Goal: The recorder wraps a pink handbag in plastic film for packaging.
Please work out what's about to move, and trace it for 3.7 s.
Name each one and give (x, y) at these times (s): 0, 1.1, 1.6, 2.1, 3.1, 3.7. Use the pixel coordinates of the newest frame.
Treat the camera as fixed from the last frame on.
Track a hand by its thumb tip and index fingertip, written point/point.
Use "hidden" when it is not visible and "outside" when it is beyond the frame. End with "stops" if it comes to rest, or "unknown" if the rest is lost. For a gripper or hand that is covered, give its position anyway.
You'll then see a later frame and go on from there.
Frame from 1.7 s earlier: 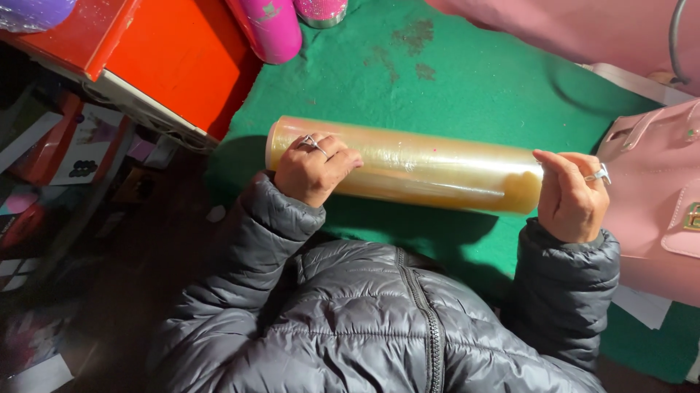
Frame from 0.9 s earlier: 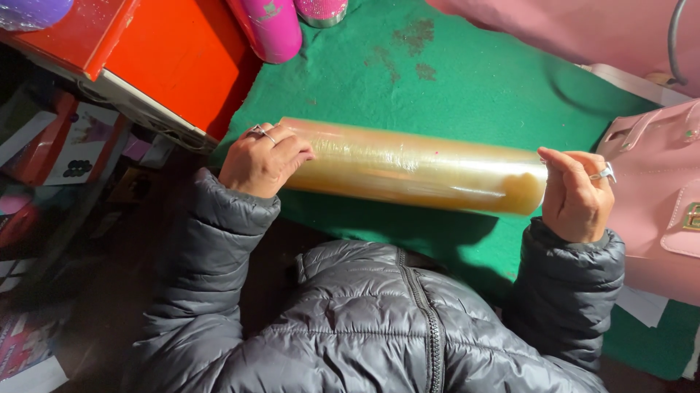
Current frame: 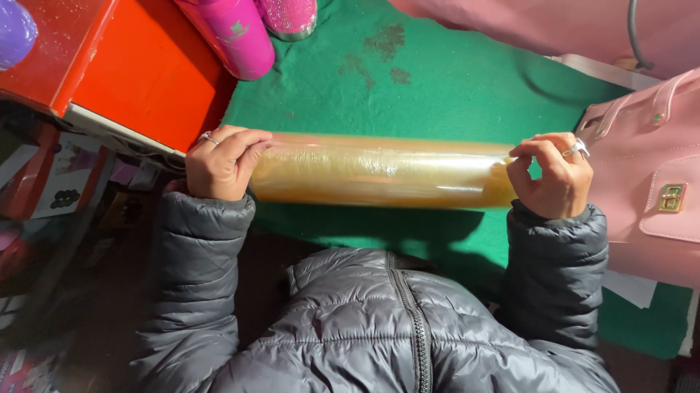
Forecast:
roll of clear plastic film: (383, 171) (388, 227) (386, 203) stops
left hand: (270, 144)/(266, 135) (261, 40)/(257, 45) (301, 37)/(304, 34) (328, 89)/(320, 49) (339, 94)/(313, 43) (339, 78)/(315, 30)
right hand: (525, 153)/(522, 154) (590, 92)/(581, 93) (495, 49)/(493, 45) (478, 66)/(474, 65) (502, 74)/(519, 38) (665, 247)/outside

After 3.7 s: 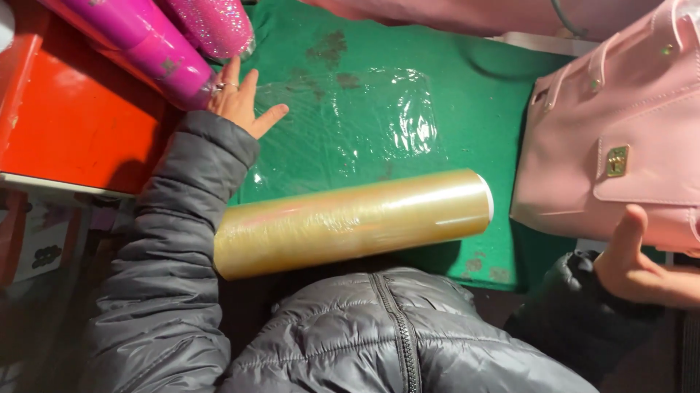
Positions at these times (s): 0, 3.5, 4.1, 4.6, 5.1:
roll of clear plastic film: (352, 224) (360, 240) (360, 231) (355, 244) (355, 248)
left hand: (284, 112)/(252, 70) (238, 243)/(241, 214) (269, 164)/(229, 129) (261, 143)/(248, 139) (258, 123)/(248, 120)
right hand: (625, 222)/outside (642, 330)/(653, 303) (437, 123)/(450, 111) (429, 125)/(440, 121) (442, 118)/(447, 121)

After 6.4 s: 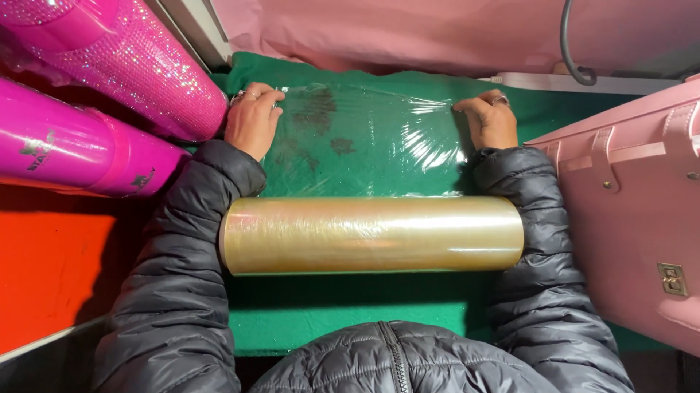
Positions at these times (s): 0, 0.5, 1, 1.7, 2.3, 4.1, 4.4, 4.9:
roll of clear plastic film: (372, 235) (368, 234) (368, 234) (363, 231) (363, 316) (352, 321) stops
pink handbag: (634, 224) (634, 224) (634, 224) (634, 224) (634, 224) (634, 224) (641, 199) (620, 216)
wad of bubble wrap: (694, 119) (694, 119) (694, 119) (694, 119) (694, 119) (694, 119) (694, 119) (626, 99)
left hand: (279, 111)/(281, 98) (283, 125)/(275, 93) (283, 123)/(275, 91) (375, 251)/(337, 214) (369, 349)/(343, 321) (365, 356)/(344, 317) stops
right hand: (468, 111)/(459, 107) (458, 116)/(455, 88) (378, 161)/(353, 115) (358, 164)/(348, 116) (355, 158)/(348, 112) (669, 312)/outside (633, 264)/outside (653, 249)/outside

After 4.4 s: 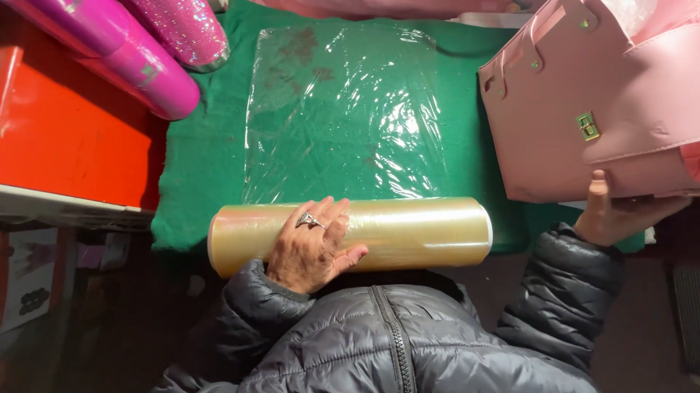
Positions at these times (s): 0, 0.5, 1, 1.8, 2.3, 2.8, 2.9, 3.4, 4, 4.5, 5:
pink handbag: (593, 109) (576, 101) (436, 52) (334, 108) (340, 105) (342, 113) (342, 113) (341, 100) (355, 103) stops
wad of bubble wrap: (634, 13) (576, 4) hidden hidden hidden hidden hidden hidden (240, 77) stops
left hand: (364, 250)/(345, 212) (363, 254)/(344, 217) (363, 251)/(347, 220) (372, 253)/(355, 227) (371, 252)/(352, 212) (283, 140)/(250, 125) (280, 133)/(260, 132) (272, 117)/(266, 123) (288, 134)/(274, 125) (298, 145)/(281, 134) (279, 121)/(255, 98)
right hand: (593, 182)/(691, 181) (604, 147)/(644, 138) (462, 62)/(500, 22) (327, 198)/(287, 149) (382, 197)/(342, 140) (407, 109)/(437, 94) (397, 118)/(419, 100) (407, 100)/(413, 84) (435, 96)/(421, 68) (434, 110)/(424, 81) (416, 164)/(424, 98)

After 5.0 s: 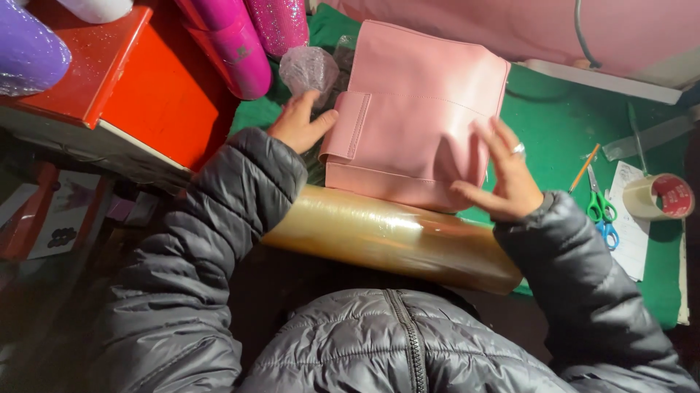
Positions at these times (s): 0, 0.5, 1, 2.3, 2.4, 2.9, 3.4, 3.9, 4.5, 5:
wad of bubble wrap: (308, 72) (317, 72) (229, 43) (81, 36) (97, 36) (118, 31) (91, 30) stops
left hand: (334, 116)/(315, 91) (317, 98)/(324, 70) (214, 69)/(223, 63) (118, 59)/(56, 16) (107, 51)/(52, 6) (114, 24)/(81, 17) (216, 122)/(181, 110) (281, 210)/(276, 212) (255, 189)/(273, 196) (255, 210)/(271, 209)
right hand: (461, 184)/(484, 124) (446, 205)/(445, 156) (446, 201)/(446, 151) (441, 201)/(441, 150) (441, 200)/(441, 150) (442, 201)/(443, 151) (448, 201)/(452, 150) (515, 247)/(548, 197) (524, 255)/(511, 247) (516, 266)/(506, 252)

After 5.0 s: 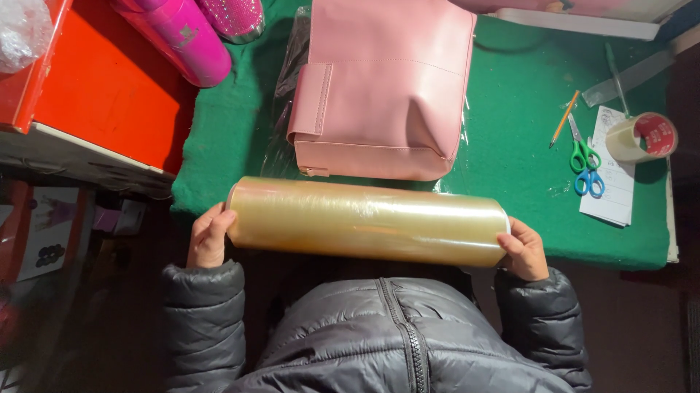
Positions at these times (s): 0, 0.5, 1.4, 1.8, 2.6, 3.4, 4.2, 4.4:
roll of clear plastic film: (367, 222) (372, 228) (372, 252) (384, 262) (363, 268) (372, 251) (409, 167) (403, 137)
left hand: (227, 208)/(246, 205) (248, 214)/(255, 203) (246, 246)/(250, 226) (268, 253)/(285, 237) (255, 303)/(269, 268) (259, 271)/(279, 243) (222, 164)/(248, 139) (195, 105)/(230, 102)
right hand: (502, 234)/(491, 221) (503, 246)/(495, 228) (361, 218)/(336, 204) (372, 219)/(346, 213) (357, 205)/(330, 192) (516, 271)/(498, 238) (590, 216)/(683, 144) (599, 183)/(684, 97)

